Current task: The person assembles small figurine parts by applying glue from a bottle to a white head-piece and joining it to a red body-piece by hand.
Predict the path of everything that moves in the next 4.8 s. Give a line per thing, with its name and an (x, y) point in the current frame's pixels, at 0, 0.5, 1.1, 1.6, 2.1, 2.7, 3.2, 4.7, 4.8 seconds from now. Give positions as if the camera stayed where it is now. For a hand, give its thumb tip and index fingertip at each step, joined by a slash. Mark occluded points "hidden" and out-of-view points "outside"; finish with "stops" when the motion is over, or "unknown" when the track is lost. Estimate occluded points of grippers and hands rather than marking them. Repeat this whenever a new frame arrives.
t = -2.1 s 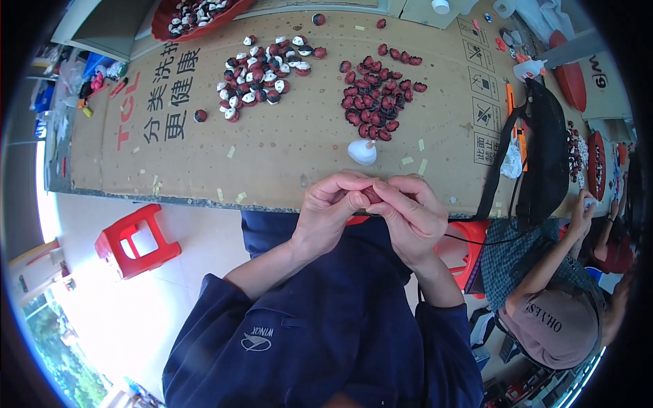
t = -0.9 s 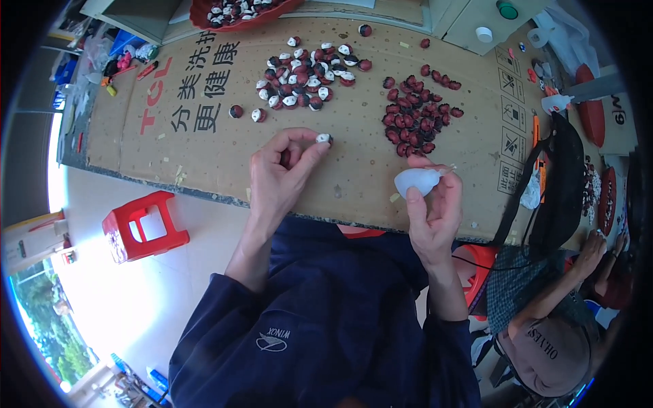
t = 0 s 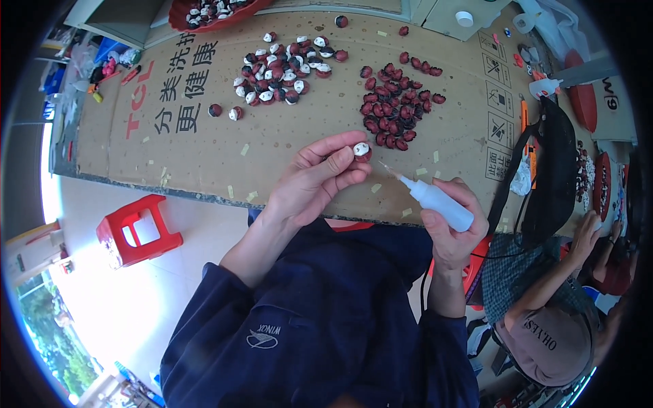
white plastic glue bottle: (441, 204) (427, 198) (435, 198) (444, 182) (382, 168) stops
white and red figurine head: (361, 152) (363, 155) (362, 156) (360, 157) (341, 171) (375, 207) (391, 210) (276, 170) hidden
dark red figurine shell piece: (402, 146) (402, 146) (402, 146) (402, 146) (402, 146) (422, 174) (403, 205) hidden hidden
left hand: (340, 149)/(360, 135) (345, 152)/(365, 139) (345, 153)/(366, 140) (345, 161)/(363, 142) (326, 175)/(345, 158) (362, 203)/(381, 191) (377, 208)/(395, 196) (244, 141)/(268, 149) (242, 127)/(254, 124)
right hand: (419, 211)/(438, 184) (409, 203)/(423, 176) (419, 202)/(431, 178) (431, 193)/(444, 167) (405, 174)/(414, 154) (430, 174)/(430, 161) (405, 213)/(411, 195) (383, 190)/(407, 153) (382, 182)/(402, 151)

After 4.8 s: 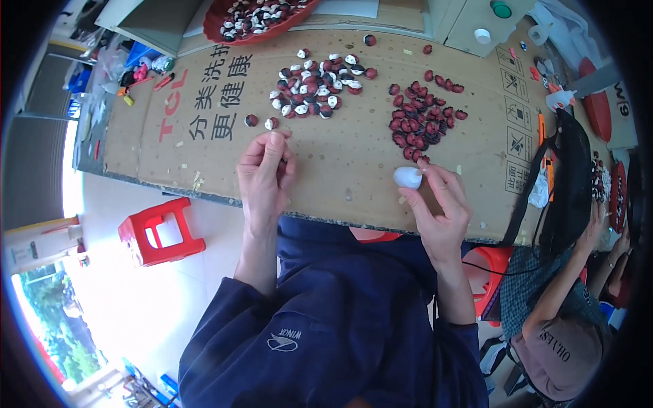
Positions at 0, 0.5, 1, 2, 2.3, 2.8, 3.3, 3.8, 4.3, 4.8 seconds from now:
white plastic glue bottle: (408, 177) (442, 184) (435, 196) (457, 229) (463, 231) (470, 228) (438, 186) (403, 180) stops
white and red figurine head: (271, 123) (309, 140) (407, 187) (403, 184) (403, 182) (402, 182) (389, 184) (378, 195) (394, 214) (396, 228)
dark red figurine shell piece: (422, 159) (422, 159) (422, 159) (422, 159) (422, 159) (422, 159) (422, 159) (422, 159) (428, 215) (401, 226)
left hand: (274, 137)/(286, 134) (309, 150)/(306, 129) (397, 198)/(404, 175) (393, 194)/(401, 168) (393, 192)/(401, 166) (393, 191)/(401, 166) (380, 191)/(389, 170) (367, 201)/(378, 178) (382, 217)/(396, 197) (398, 224)/(409, 212)
right hand: (405, 192)/(423, 162) (430, 193)/(443, 169) (413, 202)/(435, 180) (435, 238)/(454, 208) (443, 239)/(457, 208) (447, 232)/(464, 207) (429, 195)/(439, 175) (434, 163)/(437, 152) (425, 224)/(435, 204) (416, 239)/(413, 217)

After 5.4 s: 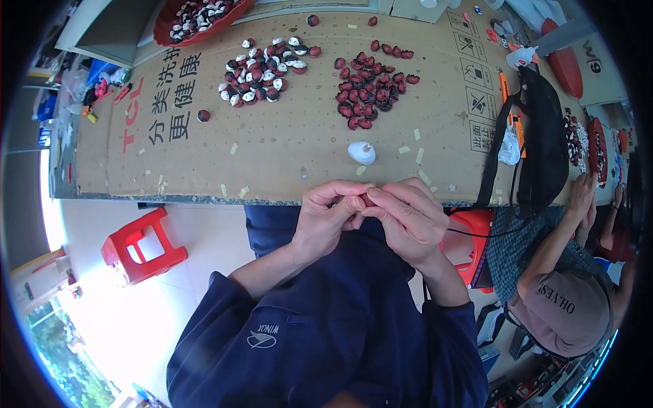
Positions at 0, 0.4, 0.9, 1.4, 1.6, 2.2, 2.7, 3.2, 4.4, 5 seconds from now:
white plastic glue bottle: (361, 152) (361, 152) (366, 155) (403, 170) (399, 160) (419, 192) (402, 185) (410, 187) (359, 143) (359, 143)
white and red figurine head: (364, 201) (328, 184) (308, 174) (287, 164) (320, 171) (307, 154) (308, 153) (305, 153) (294, 170) (324, 186)
white and red figurine head: (203, 115) (203, 115) (203, 115) (319, 154) (359, 166) (344, 143) (345, 142) (342, 141) (326, 155) (361, 180)
dark red figurine shell piece: hidden hidden hidden (361, 122) (361, 122) (361, 122) (361, 122) (361, 122) (361, 122) (393, 171)
left hand: (356, 199)/(366, 188) (315, 186)/(337, 177) (193, 119)/(191, 116) (306, 161)/(320, 141) (343, 169)/(359, 149) (332, 146)/(346, 127) (332, 148)/(346, 129) (329, 147)/(344, 127) (308, 161)/(326, 142) (348, 181)/(364, 164)
right hand: (378, 203)/(376, 190) (372, 211)/(389, 173) (364, 170)/(374, 139) (388, 181)/(408, 149) (381, 168)/(407, 140) (395, 206)/(419, 168) (382, 197)/(400, 164) (392, 199)/(408, 167) (385, 134)/(386, 120) (392, 187)/(394, 163)

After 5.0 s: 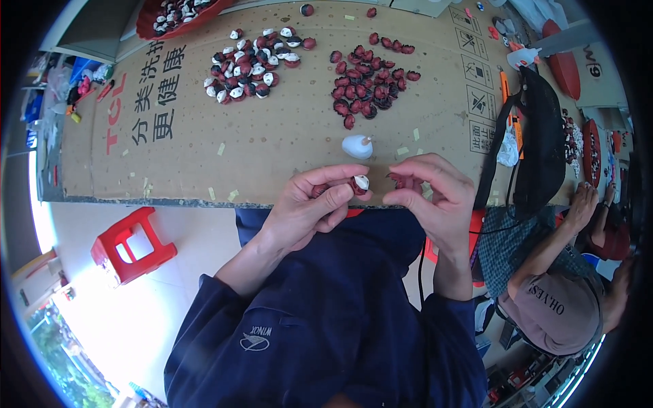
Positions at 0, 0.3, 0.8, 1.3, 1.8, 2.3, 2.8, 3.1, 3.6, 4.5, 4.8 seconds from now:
white and red figurine head: (359, 185) (368, 198) (368, 201) (391, 212) (437, 218) (472, 222) (498, 225) hidden hidden hidden hidden
dark red figurine shell piece: (396, 180) (376, 197) (374, 203) (401, 219) hidden hidden hidden hidden hidden hidden hidden
left hand: (345, 186)/(362, 167) (363, 198)/(372, 181) (366, 202)/(376, 186) (375, 210)/(387, 199) (408, 240)/(421, 234) (445, 265)/(456, 257) (506, 211)/(504, 214) (580, 163)/(577, 157) (566, 118)/(558, 109) (300, 209)/(300, 206) (232, 101)/(223, 91)
right hand: (391, 192)/(396, 168) (389, 209)/(382, 182) (384, 212)/(380, 192) (394, 220)/(406, 203) (419, 265)/(439, 260) (451, 284)/(472, 284) (500, 255)/(526, 241) (491, 260)/(497, 251) (478, 255)/(481, 248) (417, 186)/(440, 157) (352, 161)/(366, 125)

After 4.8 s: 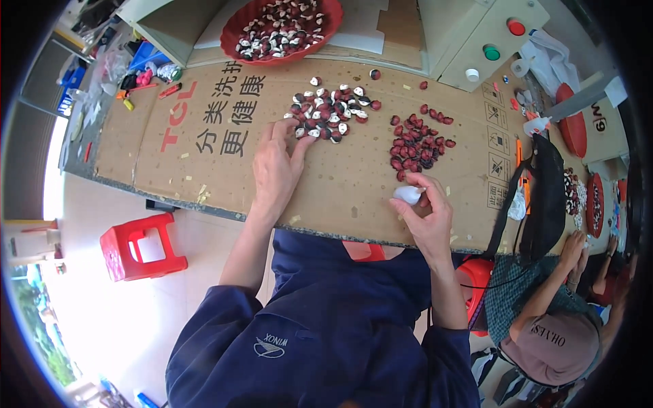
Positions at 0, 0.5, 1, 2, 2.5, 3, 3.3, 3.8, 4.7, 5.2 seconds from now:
white plastic glue bottle: (407, 195) (431, 209) (434, 234) (428, 228) (435, 230) (433, 226) (436, 208) (398, 192) stops
white and red figurine head: hidden (363, 187) (380, 197) (385, 195) (384, 193) (382, 193) (379, 195) (372, 207) (398, 230) (402, 227)
left hand: (303, 137)/(296, 126) (361, 197)/(361, 179) (373, 206)/(382, 185) (373, 202)/(388, 185) (373, 201)/(387, 182) (373, 202)/(385, 183) (375, 205)/(378, 177) (368, 218)/(373, 195) (392, 231)/(402, 217) (390, 227)/(400, 216)
right hand: (396, 204)/(410, 177) (418, 216)/(425, 200) (414, 243)/(430, 218) (411, 236)/(426, 212) (417, 237)/(433, 214) (419, 230)/(432, 210) (423, 217)/(436, 196) (425, 186)/(428, 172) (400, 239)/(404, 213) (406, 233)/(410, 212)

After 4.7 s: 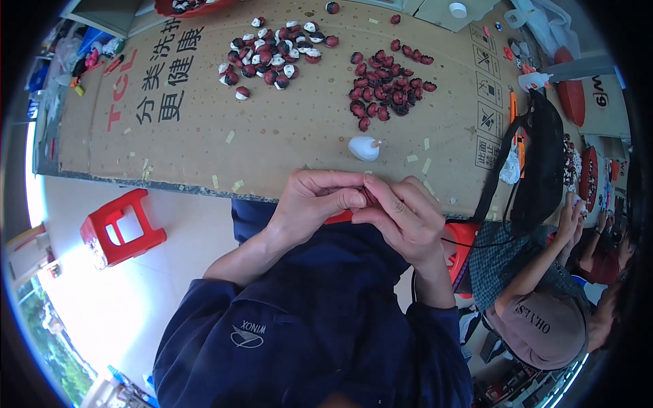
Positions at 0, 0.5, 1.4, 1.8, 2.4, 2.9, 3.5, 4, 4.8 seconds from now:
white plastic glue bottle: (364, 148) (364, 148) (364, 148) (386, 162) (420, 180) (414, 195) (406, 190) (416, 190) (411, 175)
white and red figurine head: (242, 93) (242, 93) (242, 93) (313, 133) (349, 143) (345, 140) (347, 141) (339, 142) (327, 142)
left hand: (357, 197)/(369, 180) (352, 194)/(365, 179) (240, 98)/(236, 100) (305, 127)/(305, 119) (328, 138)/(352, 131) stops
right hand: (368, 207)/(371, 176) (374, 199)/(378, 176) (357, 171)/(378, 133) (373, 169)/(392, 148) (405, 185)/(423, 160) (388, 202)/(410, 168) (385, 195)/(404, 165) (396, 195)/(410, 167) (390, 181)/(407, 151)

